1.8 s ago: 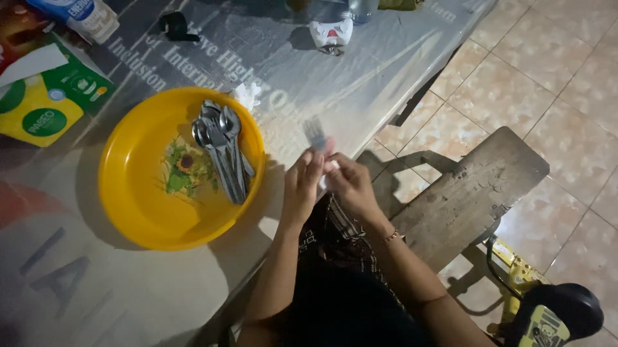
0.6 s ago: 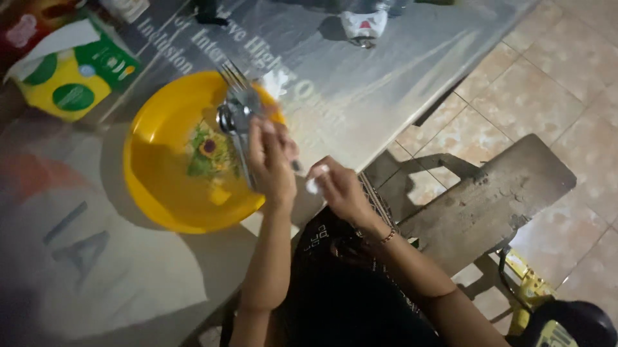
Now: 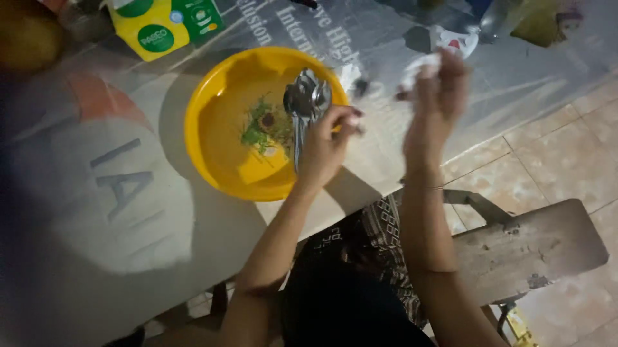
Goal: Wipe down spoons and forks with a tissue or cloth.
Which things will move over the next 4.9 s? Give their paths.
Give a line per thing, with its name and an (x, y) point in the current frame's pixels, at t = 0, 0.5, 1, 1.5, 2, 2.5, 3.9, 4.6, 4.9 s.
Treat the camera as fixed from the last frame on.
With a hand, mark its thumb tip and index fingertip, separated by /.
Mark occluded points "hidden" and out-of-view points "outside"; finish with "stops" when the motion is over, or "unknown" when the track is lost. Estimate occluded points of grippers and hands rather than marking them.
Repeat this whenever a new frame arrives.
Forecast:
metal fork: (346, 114) (356, 104) (371, 122) (373, 121) (372, 122) (411, 116) (374, 118) (333, 96) (361, 114)
small crumpled white tissue: (419, 71) (370, 100) (425, 70) (390, 108) (388, 122) (427, 103) (391, 124) (398, 134) (383, 120)
left hand: (351, 117)/(354, 113) (357, 119)/(360, 111) (369, 130)/(377, 123) (374, 129)/(375, 140) (372, 137)/(376, 144) (381, 150)/(390, 150) (374, 123)/(381, 106) (336, 104)/(346, 103) (360, 129)/(363, 132)
right hand: (428, 68)/(439, 49) (368, 102)/(375, 91) (420, 70)/(422, 71) (403, 115)/(388, 82) (397, 118)/(381, 103) (426, 98)/(422, 89) (389, 124)/(383, 133) (410, 127)/(388, 121) (366, 114)/(373, 106)

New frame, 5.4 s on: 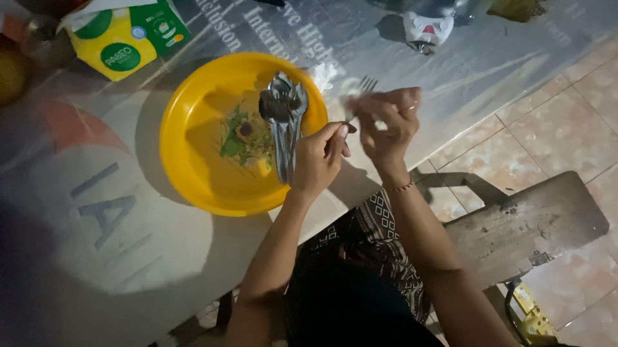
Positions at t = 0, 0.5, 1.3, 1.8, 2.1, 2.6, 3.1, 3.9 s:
metal fork: (346, 122) (346, 126) (344, 123) (389, 119) (375, 123) (321, 120) (268, 126) (225, 133)
small crumpled white tissue: (365, 112) (351, 105) (354, 121) (398, 99) (392, 93) (331, 135) (297, 153) (347, 66)
left hand: (345, 130)/(347, 132) (348, 130)/(353, 140) (347, 129)/(349, 131) (357, 150)/(363, 156) (350, 151)/(368, 148) (319, 121)/(333, 111) (253, 113)/(269, 106) (220, 126)/(223, 110)
right hand: (358, 103)/(360, 105) (391, 91)/(347, 95) (380, 103)/(360, 112) (413, 90)/(405, 90) (403, 86)/(395, 93) (327, 134)/(326, 128) (297, 161)/(305, 159) (349, 78)/(348, 62)

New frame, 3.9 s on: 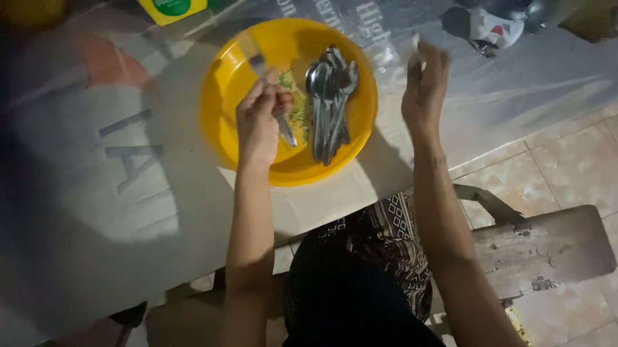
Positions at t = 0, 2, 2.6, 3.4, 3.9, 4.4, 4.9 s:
metal fork: (271, 94) (209, 101) (209, 115) (213, 119) (199, 113) (234, 101) (250, 102)
small crumpled white tissue: (417, 48) (406, 35) stops
white tissue sheet: hidden outside (207, 72) (276, 108) (268, 118) (235, 58) (243, 67)
left hand: (269, 85)/(274, 70) (199, 95)/(217, 100) (188, 100)/(204, 88) (247, 116)/(221, 118) (213, 102)/(211, 98) (232, 97)/(255, 88) (253, 103)/(273, 106)
right hand: (413, 61)/(417, 44) outside (250, 42)/(237, 29) (287, 57)/(278, 57) (284, 95)/(269, 79) (292, 62)/(258, 44) (303, 49)/(276, 43)

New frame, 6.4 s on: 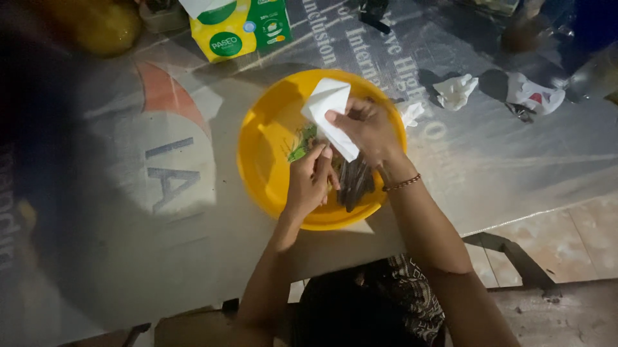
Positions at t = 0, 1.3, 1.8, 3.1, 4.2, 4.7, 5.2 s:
metal fork: (324, 141) (318, 106) (281, 143) (306, 152) (303, 135) (301, 133) (306, 135)
white tissue sheet: (329, 114) (310, 127) (293, 160) (313, 127) (321, 116) (311, 107) (312, 106)
left hand: (331, 151)/(342, 150) (313, 149)/(321, 155) (273, 139)/(279, 128) (314, 154)/(311, 146) (306, 143)/(310, 150) (303, 145)/(302, 136) (305, 147)/(305, 139)
right hand: (329, 114)/(328, 112) (311, 124)/(304, 134) (292, 158)/(299, 154) (313, 125)/(309, 123) (330, 112)/(320, 107) (325, 128)/(320, 114) (331, 132)/(305, 110)

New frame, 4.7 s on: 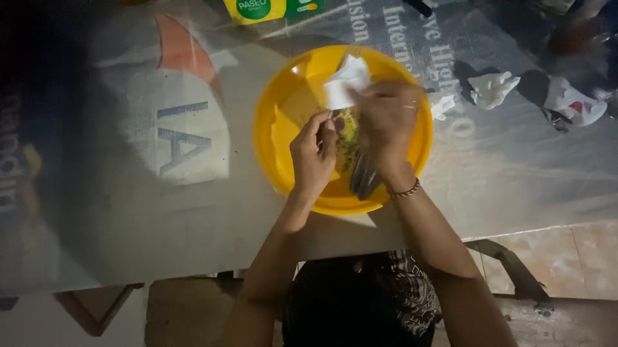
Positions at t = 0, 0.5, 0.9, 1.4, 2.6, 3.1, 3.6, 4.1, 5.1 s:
metal fork: (331, 110) (339, 112) (339, 108) (352, 117) (368, 116) (326, 113) (261, 131) (289, 129) (309, 90)
white tissue sheet: (348, 83) (349, 82) (379, 90) (404, 64) (380, 100) (340, 138) (317, 167) (415, 76) (393, 73)
left hand: (331, 123)/(331, 113) (332, 126)/(333, 117) (334, 123)/(340, 119) (345, 129)/(351, 128) (356, 140)/(357, 139) (309, 119)/(311, 98) (238, 115)/(242, 107) (298, 111)/(289, 104) (311, 76)/(307, 60)
right hand: (358, 108)/(357, 91) (363, 113)/(341, 86) (391, 82)/(383, 64) (415, 68)/(405, 47) (388, 79)/(375, 86) (334, 122)/(337, 118) (304, 156)/(308, 148) (451, 52)/(406, 45) (412, 55)/(387, 34)

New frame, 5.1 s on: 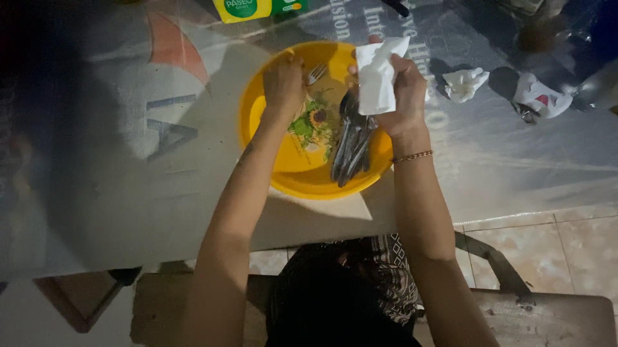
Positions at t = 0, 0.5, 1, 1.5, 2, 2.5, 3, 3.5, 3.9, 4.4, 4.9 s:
white tissue sheet: (379, 74) (359, 78) (346, 83) (422, 49) (410, 51) (405, 50) (339, 78) (343, 83) (344, 79) (347, 76) (359, 71)
metal fork: hidden hidden hidden hidden hidden (325, 79) (318, 92) (321, 96) (337, 111) (339, 109) (344, 108)
left hand: (300, 78)/(297, 62) (338, 53)/(333, 50) (318, 48)/(317, 52) (358, 129)/(348, 126) (356, 130)/(346, 128) (328, 86)/(325, 85) (319, 93)/(322, 99) (319, 101)/(322, 104) (338, 120)/(337, 118) (334, 126)/(337, 119) (343, 125)/(345, 119)
right hand: (396, 56)/(372, 37) (371, 73)/(359, 50) (362, 80)/(361, 66) (443, 49)/(435, 48) (428, 49)/(422, 49) (404, 55)/(409, 47) (393, 57)/(339, 54) (351, 80)/(338, 64) (346, 79)/(350, 69) (345, 76)/(350, 73) (368, 64)/(368, 57)

